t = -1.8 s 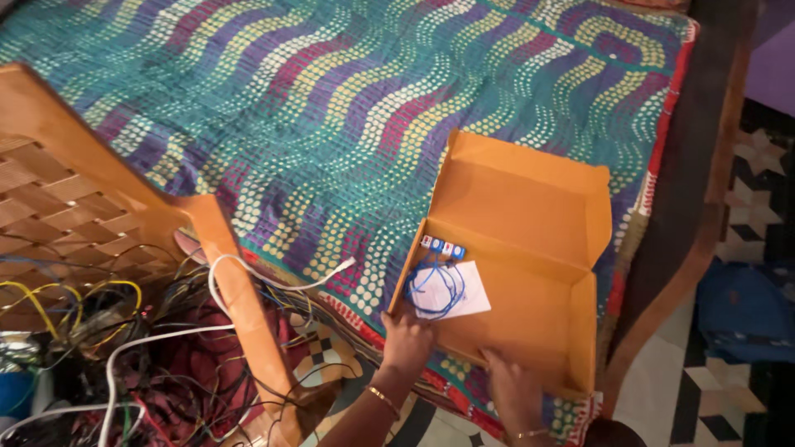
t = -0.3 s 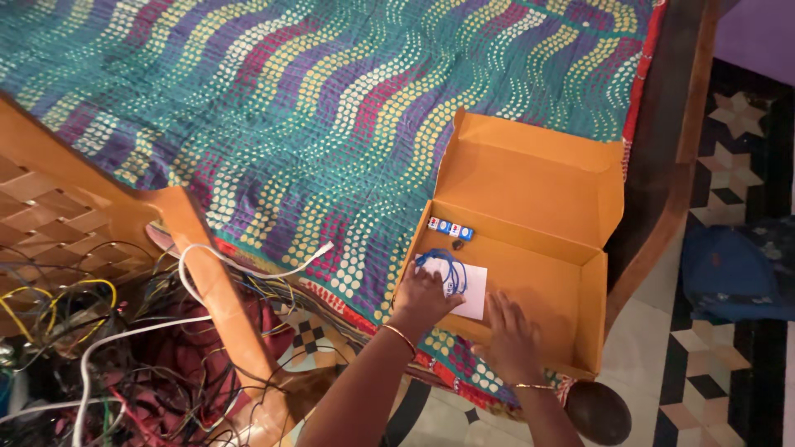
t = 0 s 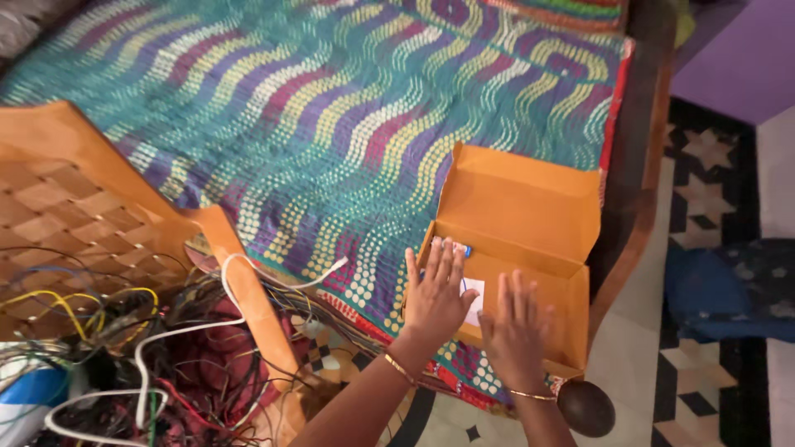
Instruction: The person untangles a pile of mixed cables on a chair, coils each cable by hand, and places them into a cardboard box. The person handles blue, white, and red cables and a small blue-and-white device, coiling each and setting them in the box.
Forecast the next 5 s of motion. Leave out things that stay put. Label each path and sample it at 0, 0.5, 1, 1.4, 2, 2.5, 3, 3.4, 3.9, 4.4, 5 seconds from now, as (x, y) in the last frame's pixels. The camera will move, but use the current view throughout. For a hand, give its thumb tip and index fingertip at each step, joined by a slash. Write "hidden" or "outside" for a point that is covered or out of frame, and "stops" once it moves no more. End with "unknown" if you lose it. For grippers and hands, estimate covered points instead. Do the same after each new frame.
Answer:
white cable: (193, 328) (193, 328) (193, 328) (193, 328) (257, 344) (174, 380) (120, 435) (101, 399) outside outside outside
left hand: (475, 293)/(457, 248) (438, 439)/(327, 292) unknown
right hand: (480, 312)/(505, 274) (499, 430)/(611, 306) unknown

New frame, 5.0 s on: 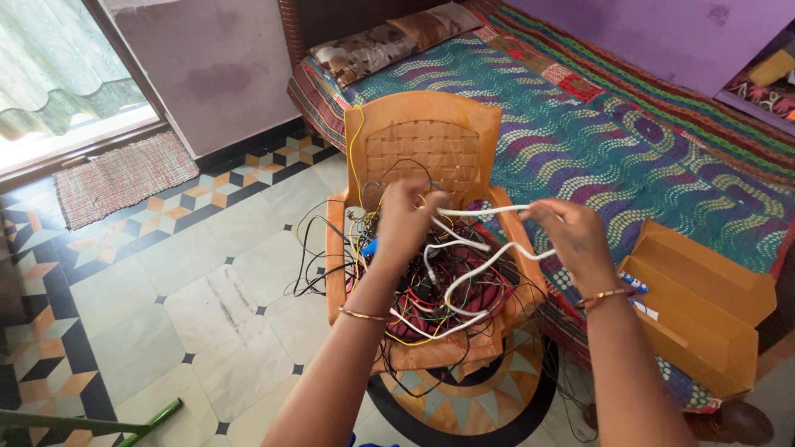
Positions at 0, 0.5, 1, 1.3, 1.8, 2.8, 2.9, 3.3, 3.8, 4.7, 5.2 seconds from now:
white cable: (482, 238) (503, 196) (511, 187) (539, 182) (443, 202) (509, 232) (517, 226) (521, 216) (469, 245) (531, 234) (466, 276)
left hand: (444, 195)/(424, 187) (458, 69)/(472, 87) (484, 188)/(465, 153) (510, 153)/(514, 163) (388, 142)/(373, 134) (508, 202)/(510, 204) (509, 217)/(511, 215) (492, 237)/(493, 226) (480, 220)/(472, 212) (517, 254)/(523, 240) (499, 254)/(485, 255)
right hand: (532, 204)/(524, 213) (504, 220)/(498, 227) (535, 188)/(537, 183) (515, 203)/(523, 187) (562, 244)/(552, 247) (552, 196)/(536, 189) (567, 190)/(550, 181) (590, 195)/(578, 183) (482, 236)/(486, 206) (590, 214)/(570, 201) (493, 265)/(489, 214)

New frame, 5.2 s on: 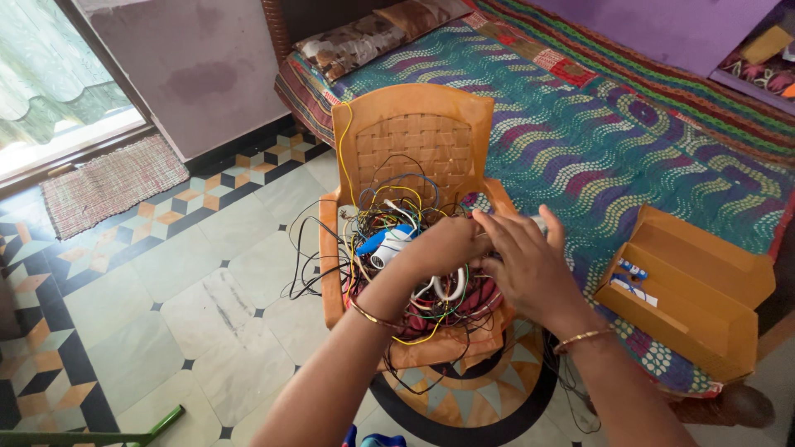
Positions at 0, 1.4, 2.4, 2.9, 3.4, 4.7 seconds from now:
white cable: (460, 273) (511, 230) (467, 236) (509, 211) (531, 229) (538, 226)
left hand: (493, 249)/(479, 250) (503, 267)/(499, 206) (488, 233)/(470, 198) (491, 219)/(483, 192) (503, 259)/(496, 228) (508, 260)/(505, 233)
right hand: (486, 262)/(480, 210) (537, 218)/(518, 210) (490, 247)/(496, 237) (503, 217)/(489, 216) (564, 216)/(532, 217) (580, 187)/(554, 190)

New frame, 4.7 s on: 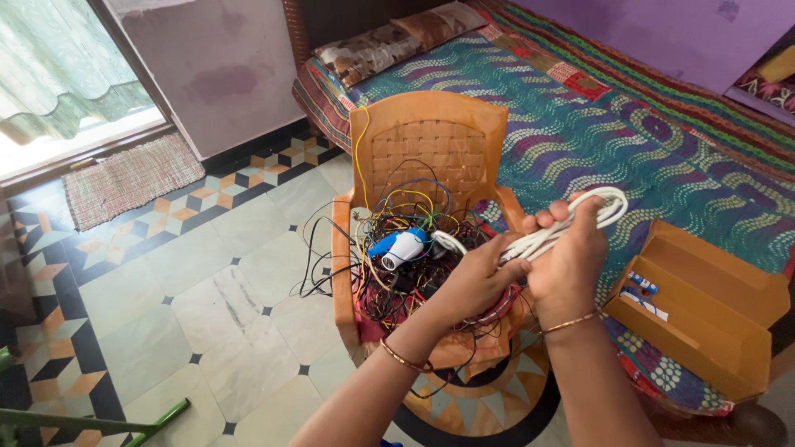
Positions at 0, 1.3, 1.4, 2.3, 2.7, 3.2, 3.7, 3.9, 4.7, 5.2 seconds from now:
white cable: (555, 231) (545, 243) (537, 242) (487, 240) (553, 222) (517, 228) (499, 252) (500, 233) (501, 241) (539, 228)
left hand: (525, 263)/(522, 237) (491, 238)/(501, 249) (498, 238)/(505, 243) (500, 247)/(477, 211) (499, 253)/(503, 250) (504, 273)/(502, 258) (506, 259)/(492, 240) (479, 266)/(479, 255) (497, 202)/(498, 199) (516, 284)/(505, 262)
right hand: (599, 194)/(572, 196) (565, 202)/(543, 210) (564, 201)/(543, 207) (500, 249)/(495, 206) (559, 203)/(544, 213) (508, 222)/(503, 211) (498, 261)/(500, 222) (502, 249)/(524, 230) (488, 242)/(476, 238) (544, 218)/(532, 220)

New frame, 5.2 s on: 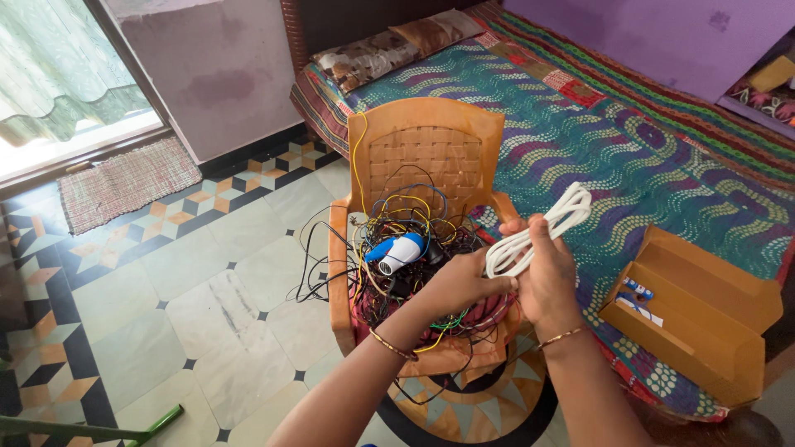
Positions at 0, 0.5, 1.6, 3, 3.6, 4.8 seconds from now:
white cable: (538, 232) (499, 238) (522, 249) outside (753, 374) (669, 318)
coiled blue cable: (636, 305) (636, 305) (636, 305) (636, 305) (636, 305) (656, 321)
open cardboard box: (697, 309) (697, 309) (697, 309) (697, 309) (697, 309) (689, 295)
left hand: (515, 287)/(504, 265) (478, 252)/(461, 263) (493, 301)/(488, 298) (777, 420)/(768, 354) (677, 340)/(675, 323) (604, 301)/(607, 282)
right hand: (543, 223)/(531, 224) (492, 266)/(568, 209) (503, 250)/(500, 240) (766, 367)/(743, 355) (741, 369)/(735, 370) (655, 317)/(670, 318)

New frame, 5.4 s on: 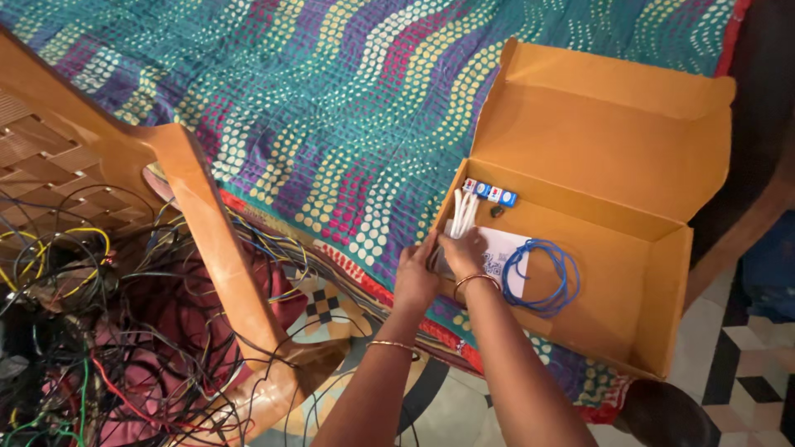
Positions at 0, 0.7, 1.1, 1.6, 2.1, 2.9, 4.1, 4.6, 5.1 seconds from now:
white cable: (462, 217) (455, 228) (455, 226) (454, 228) (462, 243) stops
coiled blue cable: (540, 276) (540, 276) (518, 262) (499, 262) (522, 279) stops
left hand: (432, 274)/(430, 230) (442, 269)/(438, 237) (453, 263)/(446, 253) (471, 274)/(457, 246) (528, 296)/(515, 222) unknown
right hand: (437, 235)/(464, 232) (445, 255)/(464, 243) (500, 272)/(527, 240) (493, 283)/(505, 260) (550, 292)/(611, 241) unknown

